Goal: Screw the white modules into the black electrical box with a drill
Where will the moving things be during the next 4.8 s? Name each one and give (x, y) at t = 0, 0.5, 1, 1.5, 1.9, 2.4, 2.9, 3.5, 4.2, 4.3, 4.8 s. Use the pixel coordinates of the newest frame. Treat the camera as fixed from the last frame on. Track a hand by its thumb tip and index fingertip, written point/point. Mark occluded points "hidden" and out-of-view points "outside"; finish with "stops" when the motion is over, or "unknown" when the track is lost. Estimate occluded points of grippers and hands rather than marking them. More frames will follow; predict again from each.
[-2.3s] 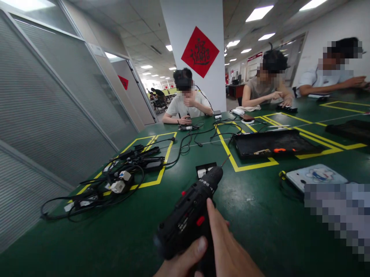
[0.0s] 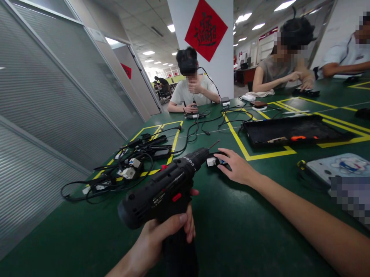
black cordless drill with red switches: (168, 192) (175, 211) (170, 219) (171, 207) (171, 196) (177, 201) (181, 200) (182, 199) stops
left hand: (187, 214)/(196, 192) (192, 241)/(198, 207) (182, 250)/(192, 221) unknown
right hand: (220, 166)/(216, 155) (223, 161)/(219, 155) (221, 158)/(221, 155) (223, 156)/(223, 154) stops

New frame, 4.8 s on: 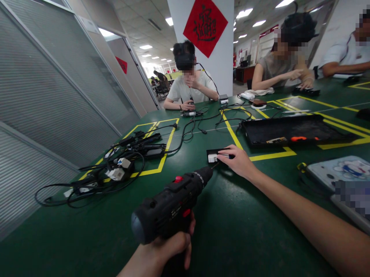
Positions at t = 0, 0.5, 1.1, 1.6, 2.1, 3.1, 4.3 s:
black cordless drill with red switches: (173, 206) (174, 206) (180, 207) (178, 205) (178, 198) stops
left hand: (193, 236)/(197, 222) (198, 233)/(196, 209) (199, 242)/(200, 225) (201, 233)/(202, 214) (191, 224)/(195, 208) (192, 223)/(198, 215) (195, 220)/(197, 209)

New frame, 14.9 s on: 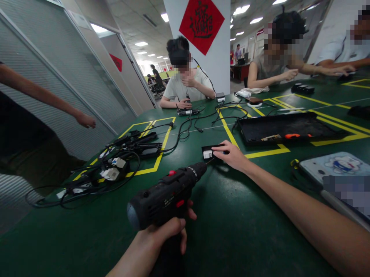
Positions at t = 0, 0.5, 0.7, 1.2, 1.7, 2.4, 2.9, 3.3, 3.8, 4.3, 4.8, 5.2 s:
left hand: (187, 215)/(190, 202) (186, 216)/(191, 209) (186, 216)/(191, 209) (186, 215)/(191, 205) (185, 214)/(191, 202) (186, 215)/(190, 208) (185, 215)/(190, 208) (187, 215)/(191, 200) (186, 215)/(191, 207) (188, 214)/(192, 208) (188, 214)/(191, 214) (189, 215)/(191, 217)

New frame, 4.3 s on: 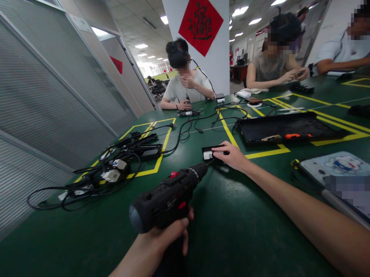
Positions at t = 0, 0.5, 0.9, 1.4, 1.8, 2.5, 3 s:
left hand: (189, 216)/(192, 210) (189, 215)/(191, 215) (190, 217)/(192, 218) (188, 217)/(192, 218) (189, 218)/(194, 212) (189, 218)/(192, 217) (190, 219)/(192, 212)

